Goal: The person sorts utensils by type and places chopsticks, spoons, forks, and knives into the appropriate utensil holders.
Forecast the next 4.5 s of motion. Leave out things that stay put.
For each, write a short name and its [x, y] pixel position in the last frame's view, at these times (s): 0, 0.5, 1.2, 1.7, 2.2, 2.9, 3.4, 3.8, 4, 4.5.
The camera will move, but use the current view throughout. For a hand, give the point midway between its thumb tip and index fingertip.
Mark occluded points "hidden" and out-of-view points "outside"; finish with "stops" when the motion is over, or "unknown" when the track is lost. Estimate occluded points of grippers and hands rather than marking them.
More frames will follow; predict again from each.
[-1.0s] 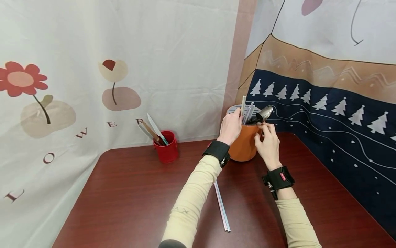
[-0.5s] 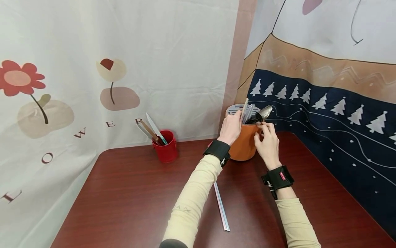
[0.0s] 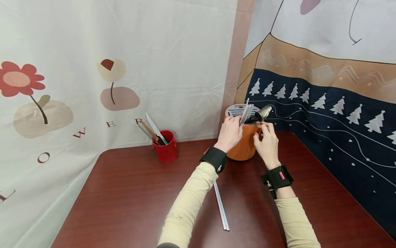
pink and blue chopsticks: [219, 198] [219, 198] [219, 198] [219, 198] [219, 198] [220, 199] [220, 198] [219, 192] [218, 188] [220, 171]
left hand: [243, 121] [230, 134] [215, 164] [213, 176] [214, 182] [218, 180] [220, 181] [217, 176] [216, 175] [220, 159]

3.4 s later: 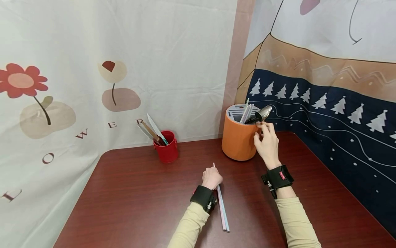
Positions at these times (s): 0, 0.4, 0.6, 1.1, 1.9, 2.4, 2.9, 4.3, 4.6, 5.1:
pink and blue chopsticks: [220, 198] [219, 192] [218, 187] [219, 170] [221, 134] [221, 116] [231, 112] [238, 111] [239, 110] [240, 114]
left hand: [220, 181] [216, 176] [215, 174] [220, 158] [223, 131] [223, 114] [231, 109] [241, 109] [242, 109] [241, 118]

